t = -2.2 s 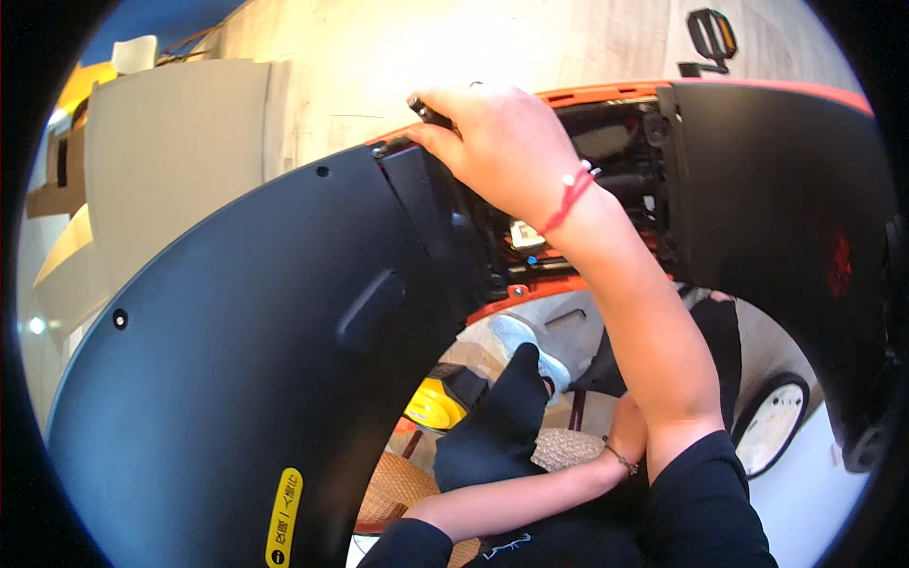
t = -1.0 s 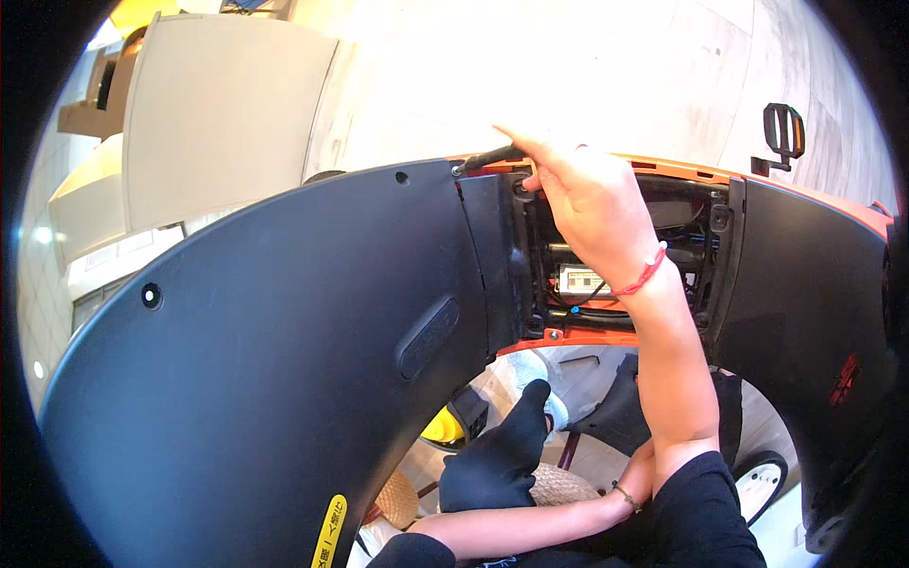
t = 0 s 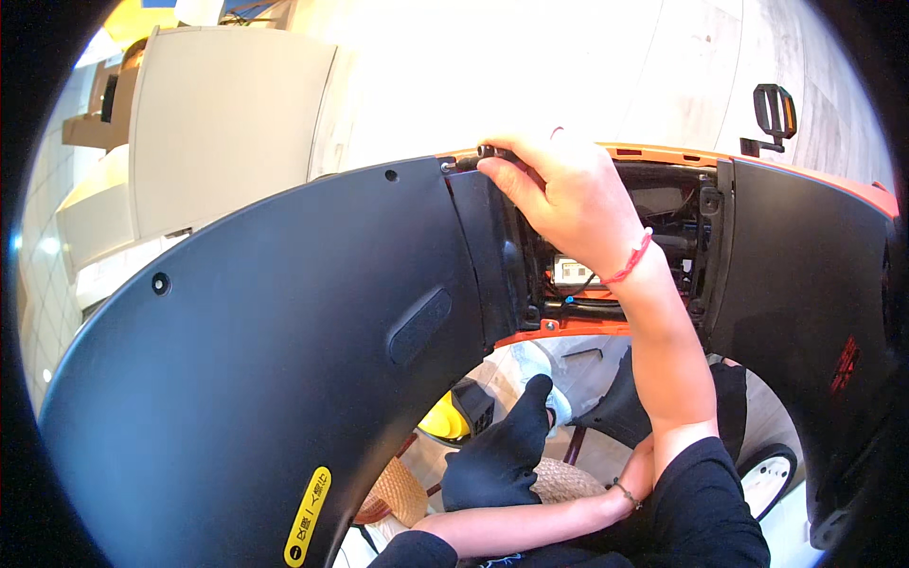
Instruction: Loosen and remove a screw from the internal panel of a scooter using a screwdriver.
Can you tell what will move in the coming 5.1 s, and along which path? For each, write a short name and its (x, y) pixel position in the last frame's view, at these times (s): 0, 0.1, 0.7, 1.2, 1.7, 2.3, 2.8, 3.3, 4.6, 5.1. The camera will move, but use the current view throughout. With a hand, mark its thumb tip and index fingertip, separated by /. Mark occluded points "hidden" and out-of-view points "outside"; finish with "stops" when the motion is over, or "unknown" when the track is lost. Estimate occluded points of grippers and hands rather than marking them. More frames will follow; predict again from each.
black-handled screwdriver: (476, 158) (478, 155) (478, 146) (480, 153) (485, 154) (471, 148) (471, 156) (473, 160) (479, 145) (483, 140)
left hand: (669, 442)/(677, 429) (669, 441)/(677, 428) (677, 440)/(683, 426) (704, 440)/(709, 424) (649, 355)/(643, 335) (610, 301)/(618, 268) stops
right hand: (489, 168)/(484, 134) (493, 166)/(493, 135) (512, 169)/(501, 140) (523, 159)/(489, 137) (495, 145)/(485, 108) (486, 169)/(471, 149) (513, 150)/(482, 131) (492, 160)/(483, 129) (535, 147)/(493, 120) (517, 145)/(494, 120)

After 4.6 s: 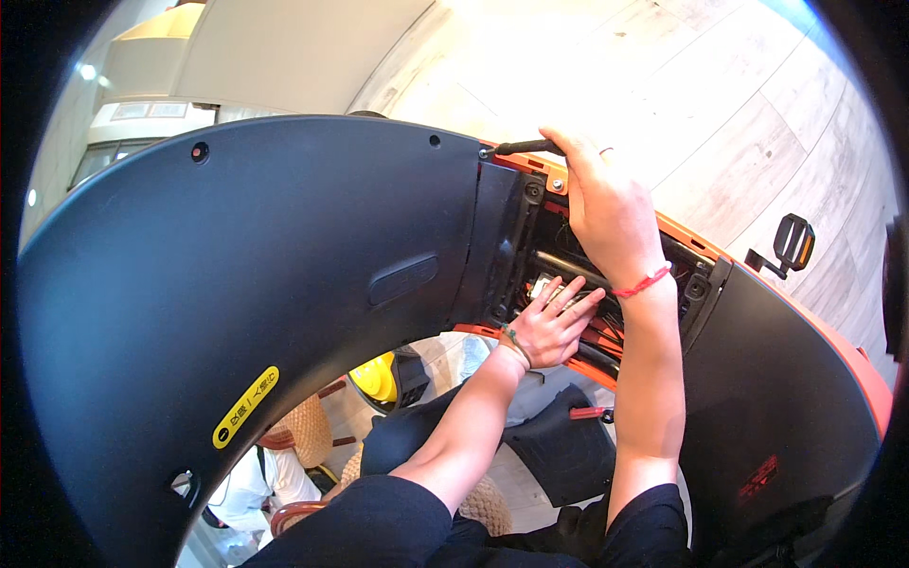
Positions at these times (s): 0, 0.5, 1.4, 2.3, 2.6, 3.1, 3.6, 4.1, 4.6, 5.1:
right hand: (570, 171)/(547, 132) (556, 161)/(547, 132) (538, 167)/(536, 144) (561, 167)/(548, 133) (542, 165)/(548, 140) (541, 171)/(563, 129) (552, 167)/(550, 134) (551, 174)/(534, 153) (554, 163)/(542, 139) (540, 160)/(553, 145)

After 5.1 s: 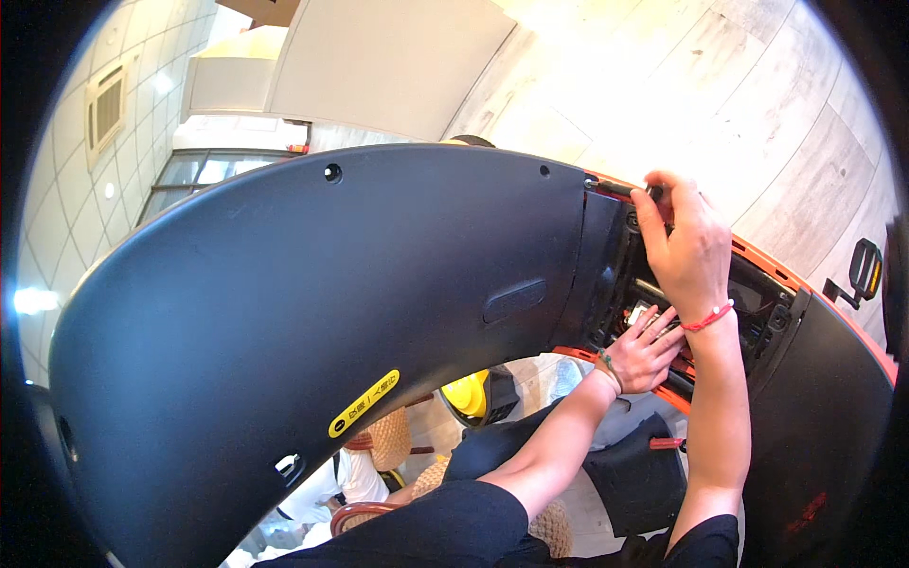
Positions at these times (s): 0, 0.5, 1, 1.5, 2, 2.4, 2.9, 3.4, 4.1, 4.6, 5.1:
black-handled screwdriver: (619, 187) (615, 190) (622, 182) (637, 232) (629, 219) (645, 226) (693, 256) (733, 266) (734, 269) (696, 305) (644, 204)
right hand: (642, 192)/(652, 178) (643, 214)/(621, 182) (633, 200)/(641, 185) (658, 212)/(641, 182) (656, 231)/(677, 210) (658, 237)/(662, 242) (704, 254)/(715, 245) (688, 279)/(692, 278) (679, 279)/(701, 282) (630, 325)/(645, 321) (678, 216)/(667, 210)

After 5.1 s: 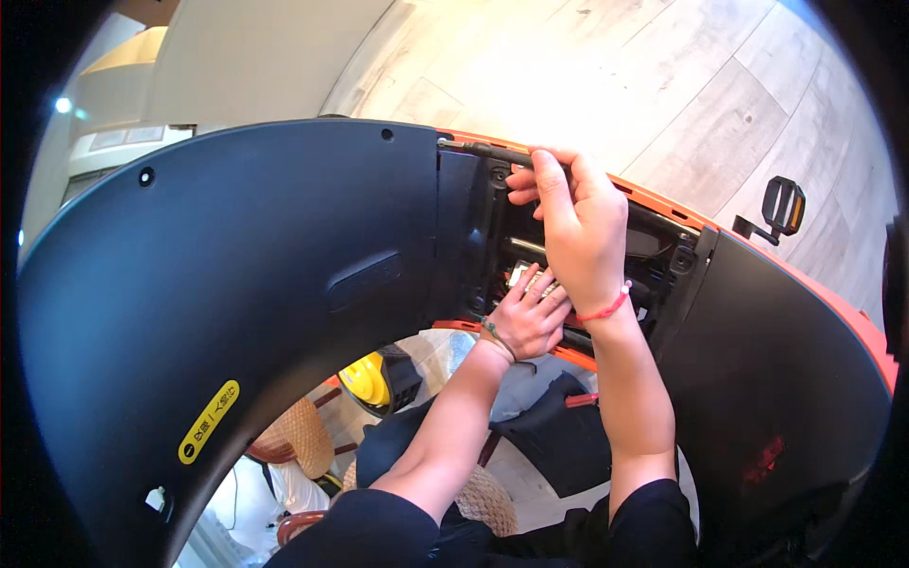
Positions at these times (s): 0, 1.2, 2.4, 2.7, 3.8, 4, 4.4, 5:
black-handled screwdriver: (500, 153) (486, 145) (463, 140) (502, 132) (477, 137) (474, 137) (480, 134) (487, 141)
right hand: (541, 160)/(529, 156) (517, 149)/(519, 144) (478, 112)/(483, 112) (560, 114)/(541, 129) (504, 131)/(493, 111) (498, 136)/(489, 119) (520, 145)/(505, 116) (512, 139)/(517, 112)

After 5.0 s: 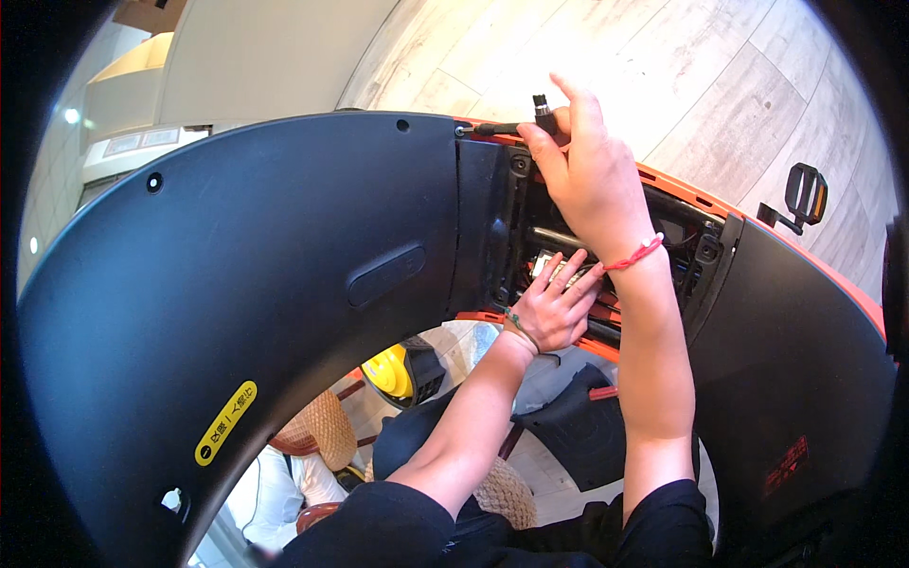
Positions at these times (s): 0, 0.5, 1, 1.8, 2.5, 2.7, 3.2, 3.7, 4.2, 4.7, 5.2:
black-handled screwdriver: (504, 129) (506, 126) (578, 107) (580, 120) (499, 129) (498, 131) (513, 128) (530, 124) (577, 382) (532, 437) (540, 442)
left hand: (581, 316)/(593, 287) (578, 316)/(591, 287) (580, 311)/(594, 288) (587, 320)/(597, 294) (591, 321)/(601, 292) (592, 321)/(602, 292) (591, 321)/(601, 293) (588, 323)/(593, 300) (588, 303)/(596, 273) (470, 379)/(485, 352) (343, 406)/(350, 384)
right hand: (530, 127)/(533, 99) (531, 125)/(532, 113) (591, 93)/(569, 80) (585, 87)/(600, 85) (468, 134)/(476, 125) (470, 133)/(479, 126) (473, 133)/(485, 128) (491, 134)/(493, 127) (544, 275)/(539, 267) (534, 389)/(541, 379) (569, 404)/(563, 405)

